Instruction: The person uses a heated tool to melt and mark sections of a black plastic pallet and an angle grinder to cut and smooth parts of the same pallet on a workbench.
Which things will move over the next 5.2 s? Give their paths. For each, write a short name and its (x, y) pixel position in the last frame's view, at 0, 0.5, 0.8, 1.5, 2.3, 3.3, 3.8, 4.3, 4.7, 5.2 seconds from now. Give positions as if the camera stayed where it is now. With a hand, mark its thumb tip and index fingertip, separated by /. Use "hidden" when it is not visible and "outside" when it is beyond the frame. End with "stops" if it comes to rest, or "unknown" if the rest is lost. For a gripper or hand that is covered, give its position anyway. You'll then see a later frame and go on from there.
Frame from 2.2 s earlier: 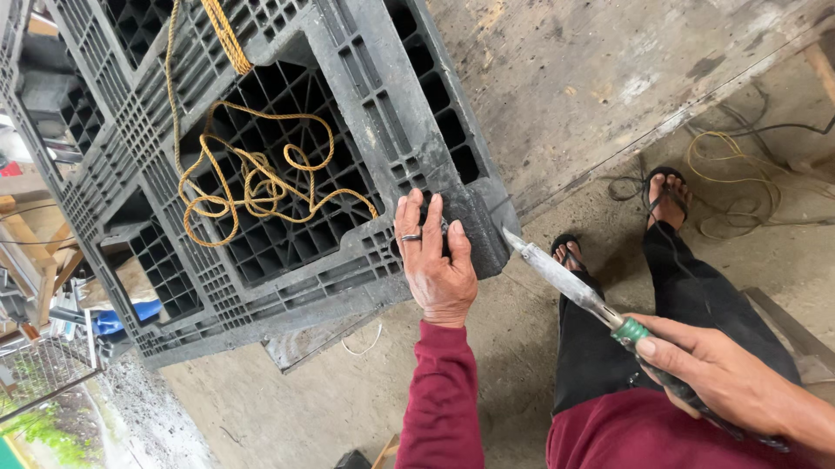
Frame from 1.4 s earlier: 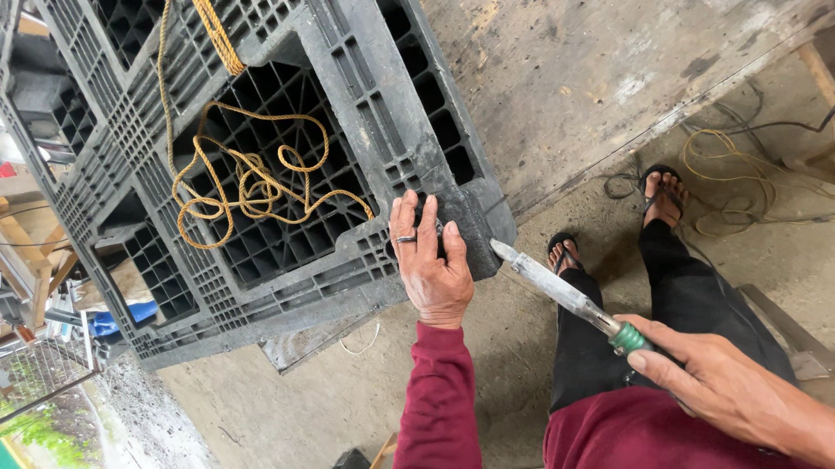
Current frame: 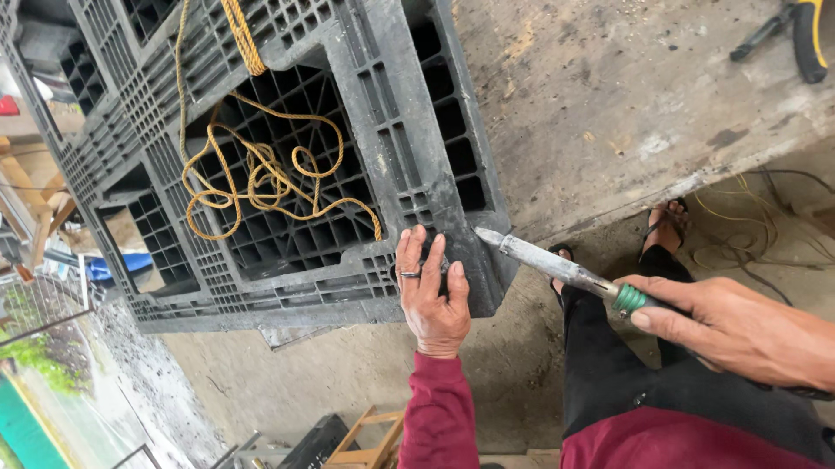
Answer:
soldering iron with green handle: (616, 293) (623, 265) (634, 269) (636, 271) (634, 289) (605, 334) (596, 345) (599, 370) (589, 360) (588, 335)
left hand: (454, 263)/(440, 237) (457, 264)/(443, 238) (455, 265)/(442, 240) (455, 263)/(441, 240) (455, 263)/(442, 240) (456, 265)/(433, 241) (456, 269)/(444, 244) (459, 270)/(446, 247) (459, 272)/(449, 251) (459, 289)/(450, 256)
right hand: (635, 318)/(621, 285) (646, 286)/(632, 258) (661, 279)/(647, 272) (659, 286)/(640, 271) (663, 308)/(647, 282) (621, 359)/(606, 333) (606, 364)/(598, 347) (618, 404)/(610, 377) (605, 392)/(592, 354) (596, 363)/(590, 334)

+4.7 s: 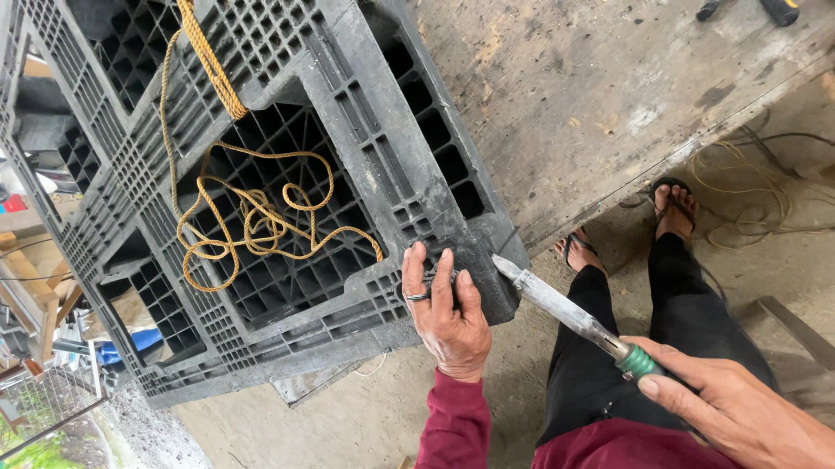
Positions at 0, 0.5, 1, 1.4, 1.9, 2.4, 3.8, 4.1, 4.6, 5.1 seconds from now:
soldering iron with green handle: (622, 352) (615, 324) (651, 322) (675, 327) (677, 326) (622, 343) (635, 351) (626, 328) (636, 334) (633, 345)
curled gray plastic scrap: (451, 276) (434, 273) hidden hidden hidden (427, 226) stops
left hand: (462, 275)/(447, 254) (465, 293)/(449, 259) (499, 249)/(494, 246) (495, 226)/(490, 225) (512, 302)/(502, 303) (447, 246)/(434, 234) stops
right hand: (648, 384)/(624, 346) (631, 352)/(617, 323) (676, 356)/(659, 325) (700, 359)/(679, 328) (700, 363)/(682, 326) (639, 381)/(620, 344) (658, 389)/(641, 354) (637, 357)/(616, 325) (653, 366)/(630, 319) (651, 377)/(632, 339)

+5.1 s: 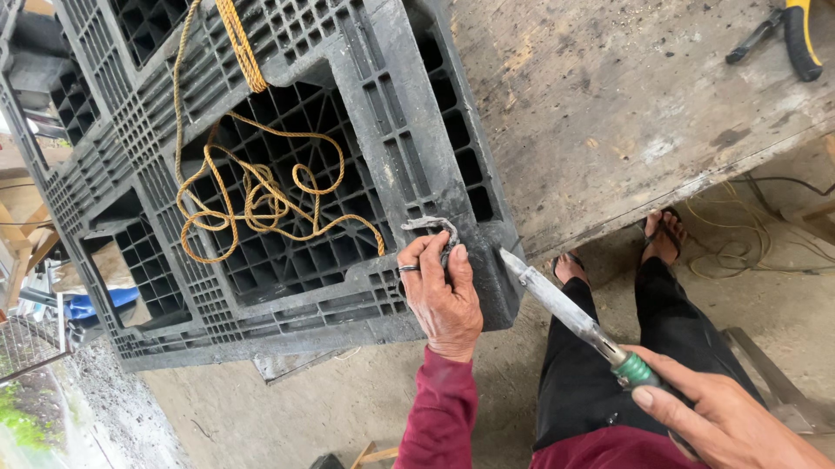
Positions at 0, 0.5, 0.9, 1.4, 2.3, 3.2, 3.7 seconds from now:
soldering iron with green handle: (621, 360) (613, 352) (617, 350) (613, 384) (608, 353) (665, 368) outside
curled gray plastic scrap: (441, 224) (446, 222) (446, 223) (450, 221) (454, 223) (458, 219) hidden
left hand: (460, 247)/(446, 234) (461, 258)/(449, 234) (461, 255)/(448, 234) (463, 254)/(454, 233) (464, 257)/(457, 239) (501, 255)/(504, 240) (476, 446)/(475, 441)
right hand: (635, 391)/(620, 354) (630, 385)/(620, 357) (630, 381)/(607, 341) (633, 424)/(622, 381) (624, 385)/(602, 346) (687, 407)/(677, 374) outside

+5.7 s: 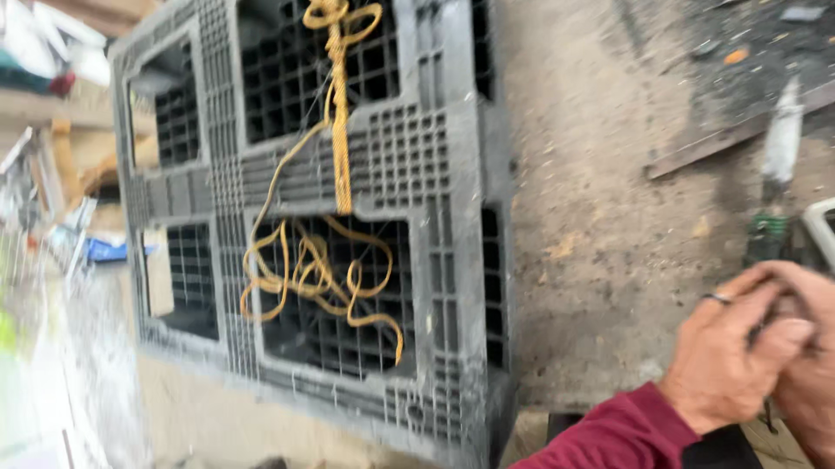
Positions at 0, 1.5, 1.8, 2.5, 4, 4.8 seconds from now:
black plastic pallet tied with yellow rope: (307, 202) (330, 224) (345, 234) (327, 202) (319, 181) (317, 177)
left hand: (796, 337)/(770, 293) (446, 371)/(439, 359) (441, 382)/(423, 358) (429, 362)/(415, 367) (432, 268)/(406, 286) (433, 263)/(434, 293)

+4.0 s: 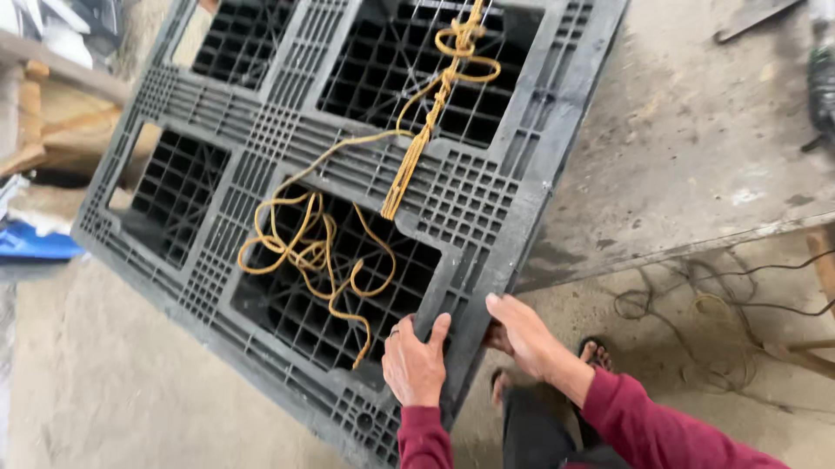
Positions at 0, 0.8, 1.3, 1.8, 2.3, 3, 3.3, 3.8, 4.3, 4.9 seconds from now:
black plastic pallet tied with yellow rope: (346, 176) (341, 148) (324, 180) (321, 237) (326, 244) (323, 229) (314, 230) (326, 150) stops
left hand: (443, 317)/(407, 319) (439, 309)/(425, 334) (428, 310)/(417, 339) (434, 324)/(424, 349) (424, 350)/(430, 352) (411, 370)/(399, 391) (405, 370)/(393, 389) (545, 356)/(540, 318) (677, 343)/(660, 311) (530, 398)/(498, 392)
right hand: (492, 305)/(480, 312) (489, 282)/(467, 299) (492, 284)/(483, 298) (483, 303)/(473, 303) (493, 302)/(487, 312) (493, 299)/(482, 304) (488, 297)/(476, 300) (525, 313)/(510, 316) (731, 260)/(718, 254) (625, 335)/(617, 325)

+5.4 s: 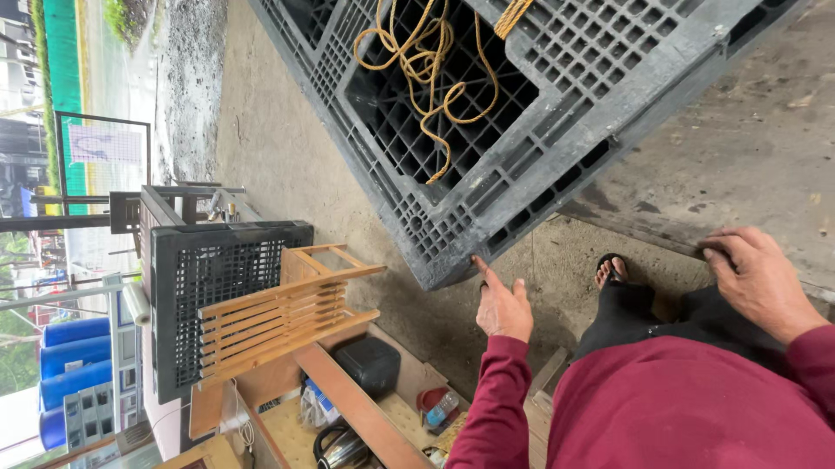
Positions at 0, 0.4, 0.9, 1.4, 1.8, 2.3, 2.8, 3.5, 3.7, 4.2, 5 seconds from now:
soldering iron with green handle: hidden hidden hidden outside outside outside (626, 316) (591, 351) (571, 357) (575, 341) (585, 336)
left hand: (521, 280)/(469, 258) (517, 288)/(465, 268) (527, 309)/(526, 279) outside outside outside (553, 346)/(577, 340) (717, 118)/(752, 73) (709, 121)/(744, 82) (706, 124)/(737, 97) (700, 125)/(741, 99)
right hand: (711, 255)/(707, 243) (717, 251)/(716, 245) (718, 248)/(727, 236) outside outside outside (586, 334)/(585, 309) (574, 372)/(589, 366) (569, 372)/(574, 355) (563, 360)/(566, 343) (577, 358)/(572, 340)

